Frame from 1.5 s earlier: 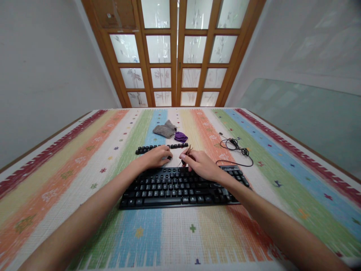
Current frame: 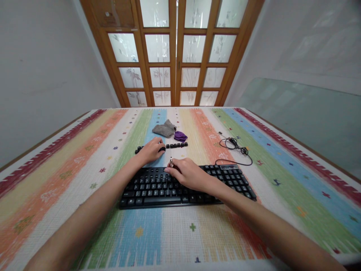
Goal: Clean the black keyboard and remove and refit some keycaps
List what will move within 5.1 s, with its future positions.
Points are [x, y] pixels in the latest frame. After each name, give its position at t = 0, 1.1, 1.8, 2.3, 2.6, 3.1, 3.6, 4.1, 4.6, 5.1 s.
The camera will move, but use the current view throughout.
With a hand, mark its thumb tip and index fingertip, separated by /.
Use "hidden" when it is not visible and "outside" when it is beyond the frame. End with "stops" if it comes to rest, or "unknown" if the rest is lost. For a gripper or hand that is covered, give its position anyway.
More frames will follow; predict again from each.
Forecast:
wire keycap puller: [171, 162] [180, 150] [185, 146] [185, 147] [185, 151] [186, 157] [185, 158] [172, 161] [177, 155] [177, 155]
black keycap: hidden [176, 164] [171, 158] [174, 159] [173, 158] [169, 159] [168, 153] [166, 151] hidden hidden
left hand: [163, 151]/[165, 150] [162, 151]/[165, 151] [172, 164]/[172, 158] [174, 162]/[174, 160] [173, 161]/[173, 159] [168, 161]/[169, 160] [167, 156]/[167, 155] [166, 153]/[166, 153] stops
right hand: [166, 170]/[169, 173] [173, 151]/[173, 159] [179, 146]/[177, 151] [179, 148]/[180, 156] [179, 152]/[181, 160] [178, 162]/[180, 167] [179, 163]/[179, 168] [167, 168]/[173, 166] [173, 159]/[175, 166] [171, 158]/[174, 166]

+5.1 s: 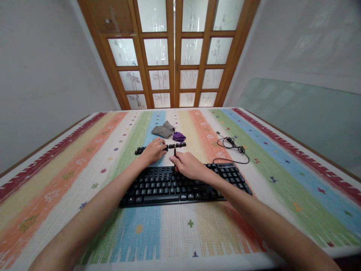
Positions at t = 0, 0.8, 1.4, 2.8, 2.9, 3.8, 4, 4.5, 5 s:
wire keycap puller: [175, 154] [184, 144] [188, 148] [191, 167] [191, 167] [194, 164] [192, 163] [184, 171] [181, 156]
black keycap: hidden [173, 159] [174, 160] [170, 151] [169, 151] [169, 150] hidden hidden hidden
left hand: [166, 151]/[165, 152] [175, 156]/[177, 152] [176, 164]/[178, 159] [169, 154]/[172, 151] [168, 152]/[171, 149] [169, 151]/[170, 152] [169, 151]/[170, 146] [172, 153]/[172, 145] [171, 153]/[171, 148]
right hand: [170, 158]/[173, 165] [180, 142]/[178, 151] [183, 148]/[179, 157] [193, 164]/[188, 167] [191, 165]/[187, 167] [188, 164]/[186, 168] [186, 164]/[185, 170] [178, 172]/[177, 173] [174, 159]/[179, 166]

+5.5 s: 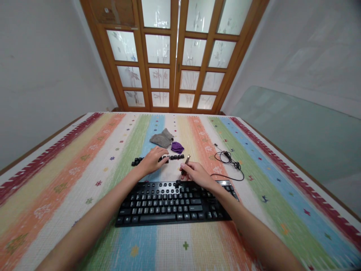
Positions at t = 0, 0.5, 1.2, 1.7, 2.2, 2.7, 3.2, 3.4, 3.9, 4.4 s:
wire keycap puller: [185, 166] [187, 174] [190, 176] [191, 173] [192, 172] [194, 175] [200, 178] [200, 182] [197, 182] [195, 180]
black keycap: [178, 183] [176, 184] [178, 184] [179, 181] [181, 177] [180, 181] [171, 160] [171, 158] hidden hidden
left hand: [169, 160]/[170, 157] [178, 186]/[175, 176] [181, 191]/[179, 181] [179, 182]/[179, 179] [180, 179]/[180, 173] [183, 181]/[182, 178] [172, 163]/[173, 162] [171, 162]/[172, 161] stops
right hand: [179, 164]/[180, 173] [187, 173]/[182, 177] [190, 177]/[186, 181] [190, 170]/[186, 176] [190, 169]/[189, 177] [192, 171]/[192, 181] [193, 178]/[194, 186] [193, 183]/[194, 191] [190, 184]/[190, 191] [190, 183]/[189, 188]

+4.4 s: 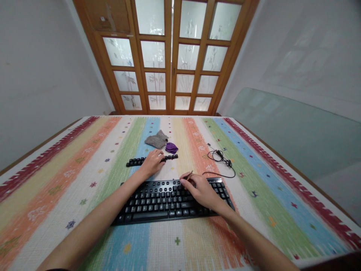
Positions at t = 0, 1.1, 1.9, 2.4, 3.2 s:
black keycap: hidden [180, 186] [170, 180] [175, 183] [180, 185]
left hand: [164, 162]/[165, 161] [162, 182]/[163, 185] [171, 186]/[171, 178] [177, 186]/[173, 182] [183, 191]/[179, 181]
right hand: [181, 180]/[181, 186] [177, 172]/[181, 182] [181, 172]/[177, 174] [186, 176]/[181, 177] [191, 182]/[185, 183]

